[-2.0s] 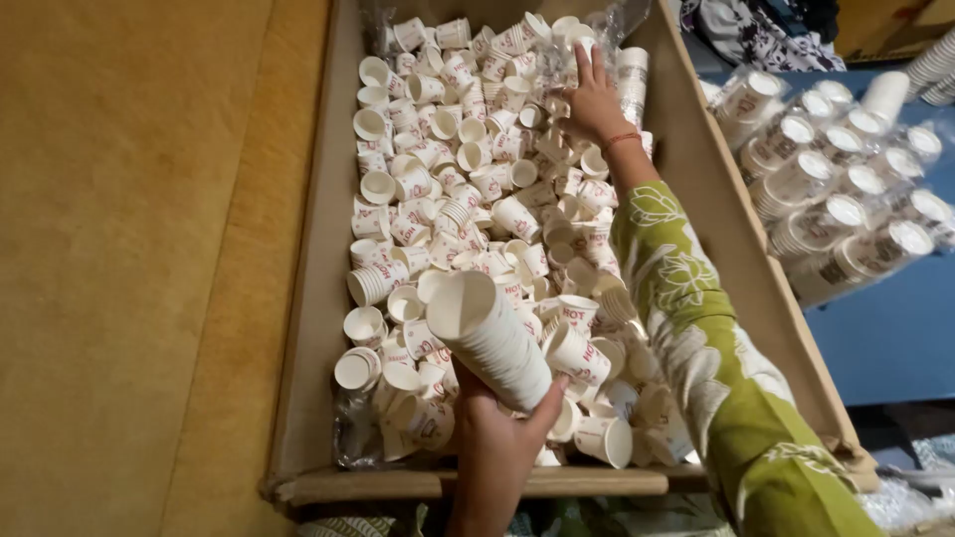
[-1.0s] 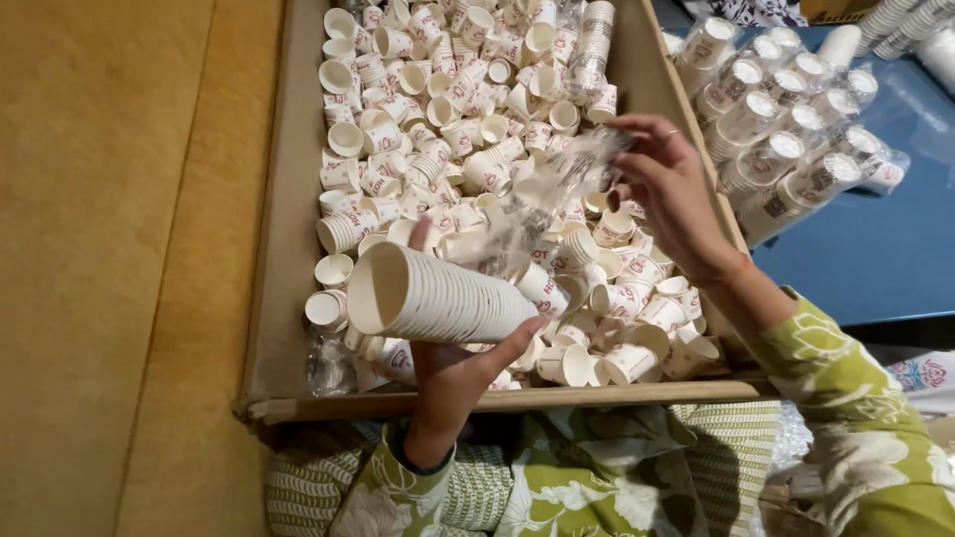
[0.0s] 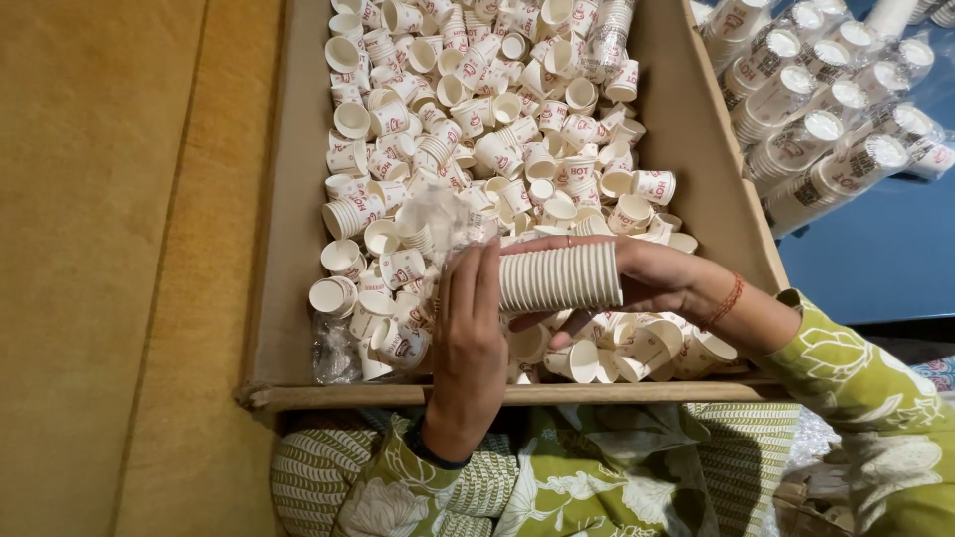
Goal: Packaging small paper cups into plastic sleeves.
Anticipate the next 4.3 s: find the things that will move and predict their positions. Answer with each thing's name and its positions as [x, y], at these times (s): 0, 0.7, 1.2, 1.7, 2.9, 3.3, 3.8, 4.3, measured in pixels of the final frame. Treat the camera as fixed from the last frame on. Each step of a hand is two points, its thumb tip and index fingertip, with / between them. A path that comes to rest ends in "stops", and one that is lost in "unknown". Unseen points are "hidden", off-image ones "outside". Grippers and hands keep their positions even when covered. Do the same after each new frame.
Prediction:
tall stack of white paper cups: [537, 279] [522, 253] [543, 236] [542, 234] [521, 267] [521, 262] [515, 285] [522, 278]
clear printed plastic sleeve: [445, 227] [377, 215] [395, 265] [414, 283] [398, 196] [372, 180] [381, 184] [419, 203]
left hand: [485, 297]/[490, 239] [347, 243]/[341, 221] [435, 309]/[420, 315] [479, 344]/[477, 348] [429, 266]/[416, 264] [464, 279]/[456, 273] [427, 275]/[439, 299] [491, 275]/[422, 213]
right hand: [573, 268]/[510, 255] [585, 224]/[517, 236] [605, 191]/[525, 212] [606, 192]/[527, 213] [569, 257]/[515, 236] [576, 247]/[525, 226] [585, 293]/[514, 268] [571, 326]/[533, 245]

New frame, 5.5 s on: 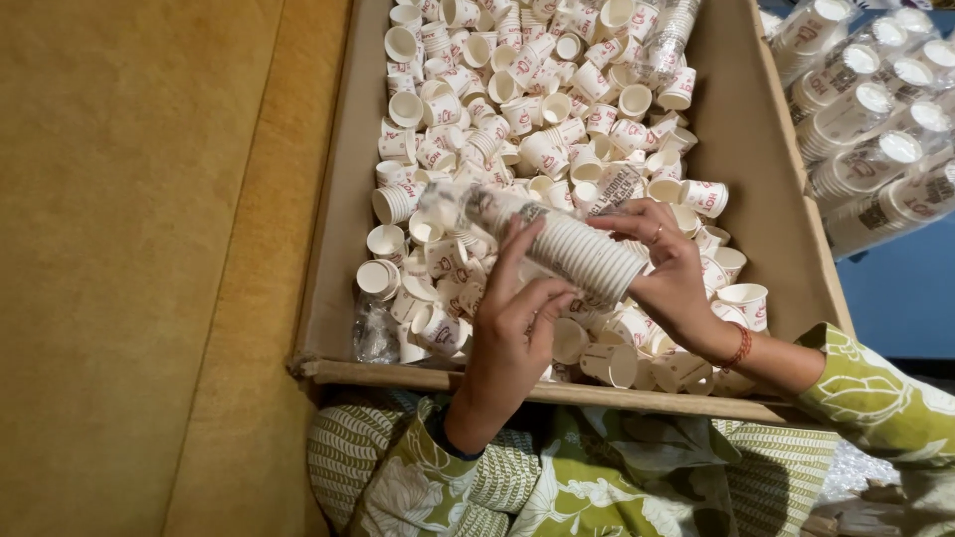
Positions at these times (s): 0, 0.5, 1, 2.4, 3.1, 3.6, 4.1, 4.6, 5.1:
tall stack of white paper cups: [560, 243] [534, 327] [530, 303] [547, 245] [868, 191] outside hidden hidden hidden
clear printed plastic sleeve: [522, 228] [516, 325] [534, 299] [547, 245] [868, 191] outside hidden hidden hidden
left hand: [565, 296]/[570, 291] [616, 359]/[619, 365] [567, 303]/[564, 294] [461, 257]/[459, 234] [540, 277]/[535, 250] [567, 310]/[577, 300] [454, 277]/[412, 252] [458, 315]/[429, 287] [461, 317]/[430, 306]
right hand: [594, 277]/[593, 223] [589, 325]/[573, 258] [612, 296]/[612, 294] [618, 285]/[623, 202] outside outside [798, 125]/[791, 98] [494, 290]/[463, 259] [603, 298]/[574, 287]

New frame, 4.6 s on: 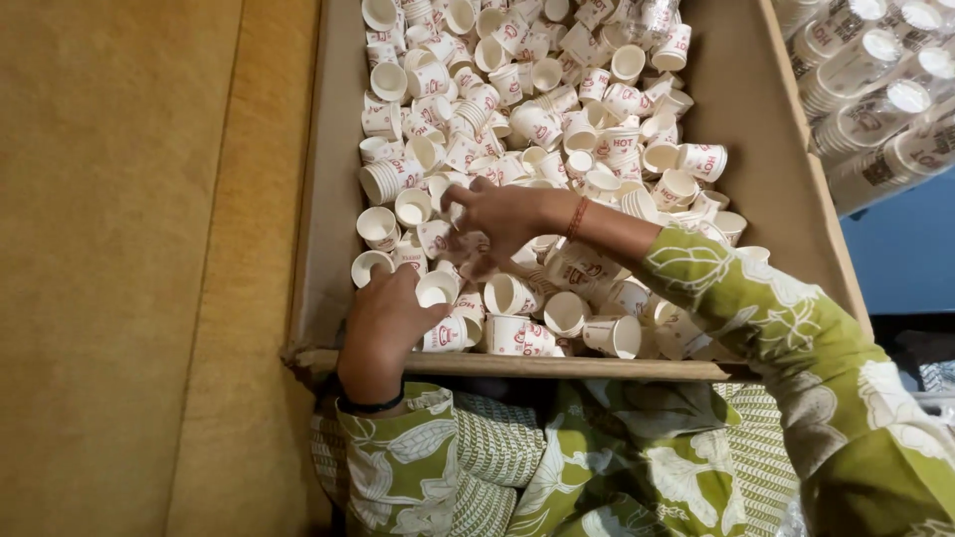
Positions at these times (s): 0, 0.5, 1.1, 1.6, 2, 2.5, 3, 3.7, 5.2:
bunch of clear printed plastic sleeves: hidden [552, 54] [510, 38] [425, 171] [431, 215] [420, 198] [429, 193] [482, 217] [400, 171]
left hand: [445, 308]/[415, 281] [448, 310]/[416, 300] [452, 297]/[412, 277] [445, 279]/[371, 243] [401, 284]/[396, 250] [406, 299]/[408, 271] [421, 292]/[409, 244] [418, 253]/[363, 206] [493, 256]/[485, 197]
right hand: [481, 280]/[449, 250] [590, 284]/[562, 273] [585, 46]/outside [450, 151]/[413, 133] [468, 191]/[433, 184] [483, 36]/[491, 20] [467, 101]/[478, 103] [571, 171]/[565, 173] [588, 232]/[576, 173]

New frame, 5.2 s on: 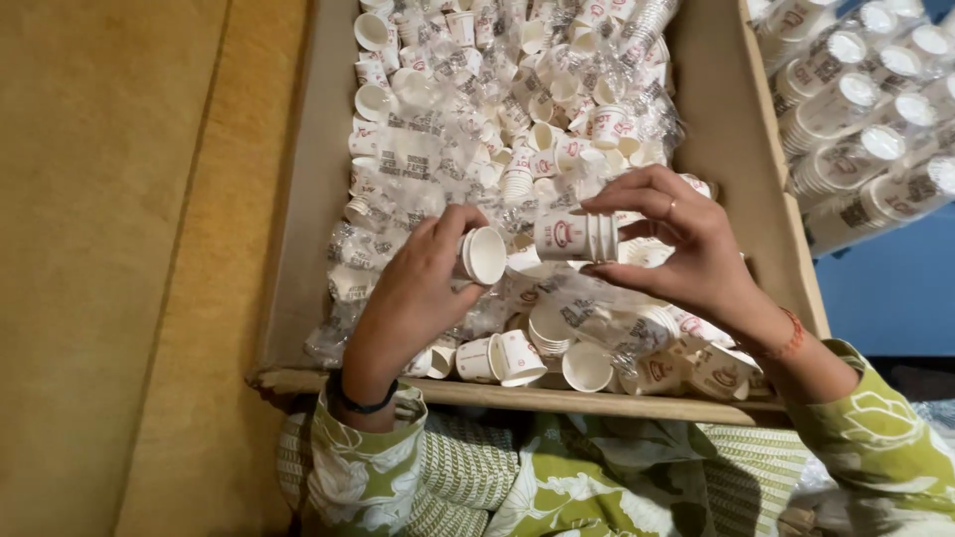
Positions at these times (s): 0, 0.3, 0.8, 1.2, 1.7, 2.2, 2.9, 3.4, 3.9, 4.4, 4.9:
stack of white paper cups with red print: [477, 255] [489, 285] [504, 277] [510, 290] [504, 280] [497, 305] [504, 321] [507, 308] stops
short stack of paper cups: [576, 236] [559, 279] [584, 258] [592, 258] hidden hidden hidden hidden hidden hidden hidden
short stack of paper cups: [549, 328] [549, 328] [549, 328] [549, 328] [549, 328] [559, 340] [561, 330] [594, 303] [606, 301] [590, 302] [600, 299]
left hand: [494, 287]/[489, 226] [499, 317]/[500, 245] [518, 328]/[500, 235] [528, 340]/[534, 242] [522, 321]/[526, 241] [492, 331]/[513, 267] [514, 354]/[531, 271] [493, 342]/[525, 245] [497, 344]/[535, 269] [502, 351]/[535, 275] [507, 348]/[526, 267]
right hand: [595, 272]/[587, 212] [585, 309]/[580, 251] [596, 300]/[596, 228] [592, 310]/[599, 229] [586, 336]/[599, 272] [565, 333]/[543, 323] [571, 317]/[567, 307] [635, 290]/[602, 279] [651, 287]/[618, 265] [622, 287]/[594, 278] [633, 272]/[613, 257]

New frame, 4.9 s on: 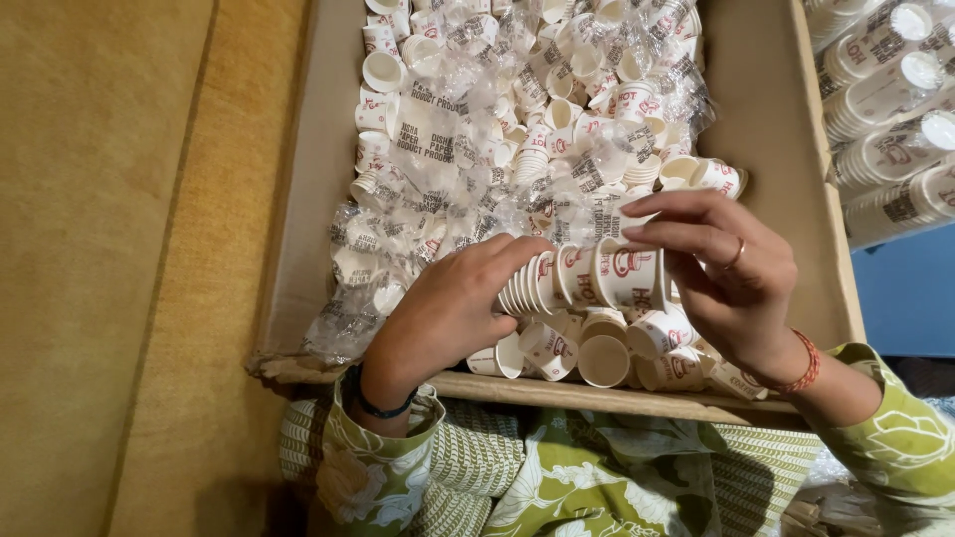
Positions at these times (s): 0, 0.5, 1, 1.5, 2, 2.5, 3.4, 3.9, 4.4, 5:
stack of white paper cups with red print: [525, 283] [537, 289] [535, 276] [526, 271] [534, 262] [528, 257] [545, 267] [521, 253] [536, 279] [549, 267]
short stack of paper cups: [627, 276] [591, 292] hidden hidden hidden hidden hidden hidden hidden hidden
few nested paper cups: hidden hidden hidden [605, 250] [606, 230] [607, 210] hidden hidden hidden hidden
short stack of paper cups: hidden hidden hidden hidden hidden hidden [631, 226] [621, 228] [615, 262] [649, 245]
left hand: [519, 323]/[544, 238] [535, 330]/[564, 210] [498, 300]/[527, 235] [516, 307]/[517, 234] [529, 311]/[554, 210] [526, 298]/[542, 191] [528, 316]/[567, 210] [490, 283]/[541, 203] [504, 300]/[584, 214] [515, 297]/[571, 205]
right hand: [664, 248]/[645, 231] [622, 258]/[617, 242] [595, 293]/[594, 258] [635, 227]/[623, 212] [583, 254]/[565, 220] [628, 233]/[643, 175] [649, 202]/[618, 192] [651, 213]/[635, 197] [661, 243]/[636, 239] [680, 232]/[663, 214]

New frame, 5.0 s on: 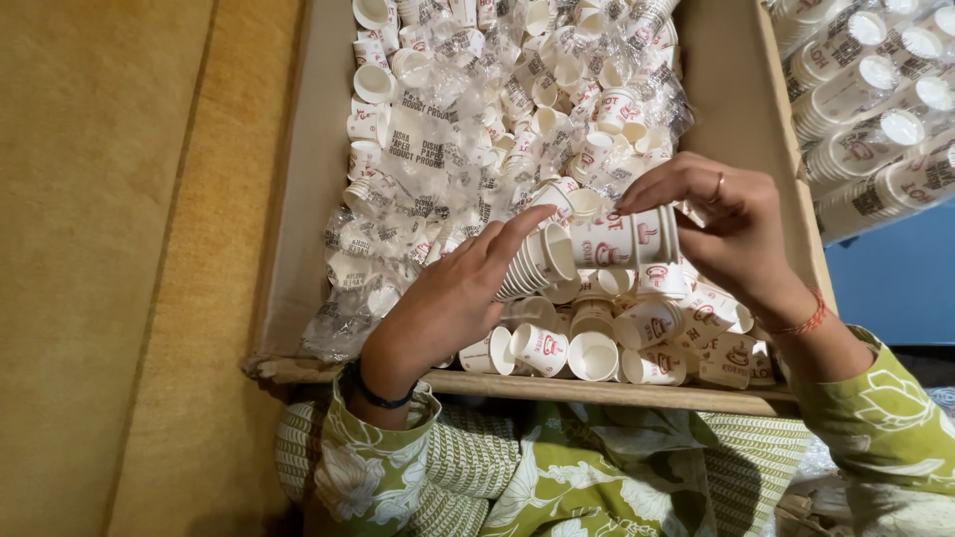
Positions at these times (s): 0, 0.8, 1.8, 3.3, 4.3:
short stack of paper cups: hidden hidden [620, 224] [602, 262] [620, 248]
left hand: [500, 295]/[547, 203] [493, 300]/[538, 216] [505, 299]/[557, 191] [475, 296]/[515, 223] [477, 296]/[507, 221]
right hand: [653, 226]/[635, 208] [639, 224]/[615, 224] [643, 207]/[625, 203] [623, 246]/[612, 237] [640, 224]/[629, 214]

